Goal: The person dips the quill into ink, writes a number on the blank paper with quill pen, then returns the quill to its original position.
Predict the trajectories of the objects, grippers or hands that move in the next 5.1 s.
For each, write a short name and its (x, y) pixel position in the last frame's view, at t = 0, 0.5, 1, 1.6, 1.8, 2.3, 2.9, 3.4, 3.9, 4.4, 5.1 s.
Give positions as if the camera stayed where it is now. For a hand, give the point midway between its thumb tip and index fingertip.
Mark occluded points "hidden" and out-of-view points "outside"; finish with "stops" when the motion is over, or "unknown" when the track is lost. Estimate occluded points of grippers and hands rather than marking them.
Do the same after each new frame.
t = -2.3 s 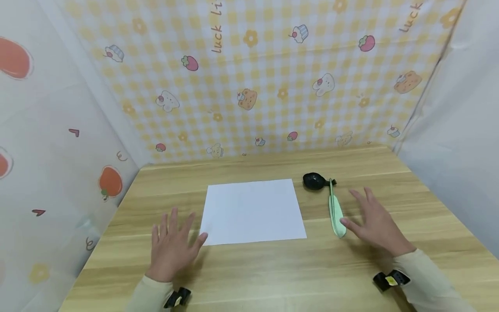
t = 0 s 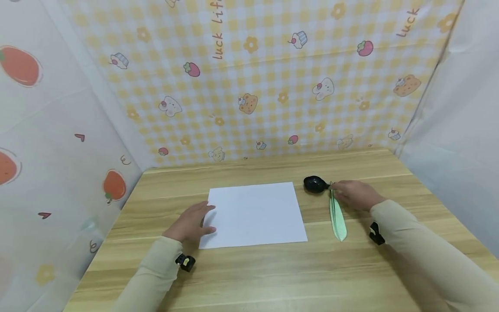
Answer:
green feather quill pen: (336, 211) (336, 211) (335, 211) (336, 212) (337, 211) (336, 211) (334, 209) (328, 202) (327, 192) (330, 182) (339, 172)
right hand: (331, 193) (329, 194) (329, 198) (329, 197) (330, 197) (331, 195) (331, 194) (330, 190) (329, 186) (327, 184) (327, 179)

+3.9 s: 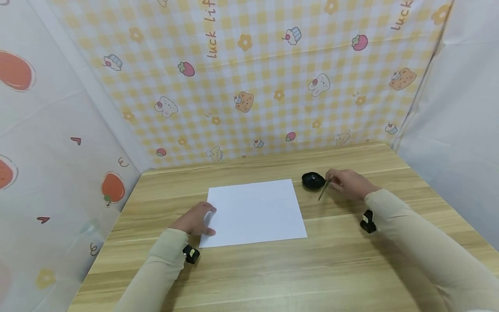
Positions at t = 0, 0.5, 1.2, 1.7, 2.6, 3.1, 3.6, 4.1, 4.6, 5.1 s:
green feather quill pen: (324, 188) (328, 178) (337, 168) (341, 163) (349, 157) (349, 159) (347, 160) (340, 158) (330, 157) (326, 156)
right hand: (327, 183) (324, 180) (324, 175) (326, 176) (327, 171) (325, 169) (322, 170) (317, 170) (314, 172) (312, 173)

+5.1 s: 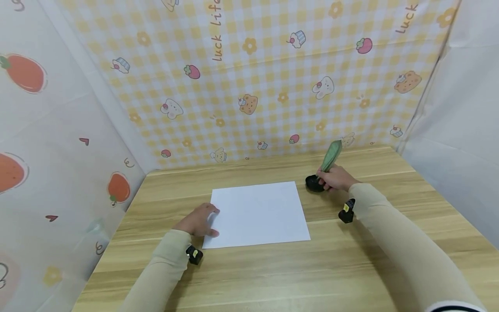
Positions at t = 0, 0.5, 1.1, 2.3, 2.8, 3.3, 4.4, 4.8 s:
green feather quill pen: (330, 159) (328, 159) (331, 156) (322, 157) (316, 160) (307, 163) (290, 169) (284, 171)
right hand: (316, 176) (317, 177) (317, 173) (307, 172) (300, 174) (291, 178) (272, 182) (266, 183)

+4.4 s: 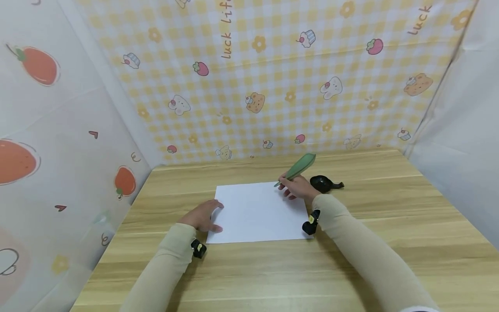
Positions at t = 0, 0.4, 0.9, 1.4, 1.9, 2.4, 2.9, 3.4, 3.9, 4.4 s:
green feather quill pen: (296, 169) (290, 171) (282, 172) (278, 172) (275, 172) stops
right hand: (277, 181) (271, 182) (263, 182) (258, 182) stops

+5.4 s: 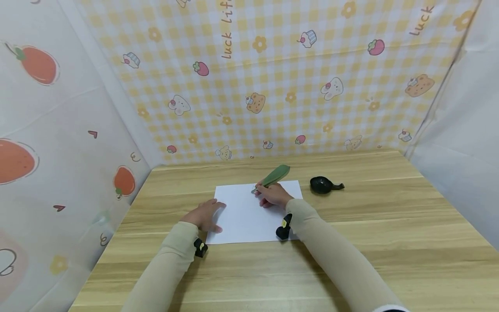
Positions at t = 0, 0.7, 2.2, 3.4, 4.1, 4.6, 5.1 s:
green feather quill pen: (271, 179) (271, 180) (271, 187) (273, 195) (272, 200) (274, 203) (275, 205)
right hand: (254, 188) (253, 192) (253, 201) (254, 211) (254, 217) (255, 221) (257, 225)

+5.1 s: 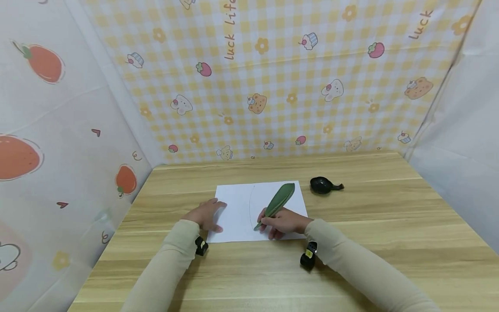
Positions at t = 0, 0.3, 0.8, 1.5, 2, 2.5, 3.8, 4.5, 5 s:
green feather quill pen: (276, 204) (278, 206) (283, 205) (287, 200) (288, 196) (288, 193) (286, 188) (282, 186) (279, 186)
right hand: (258, 224) (260, 226) (265, 226) (271, 221) (272, 218) (272, 215) (268, 205) (264, 202) (261, 202)

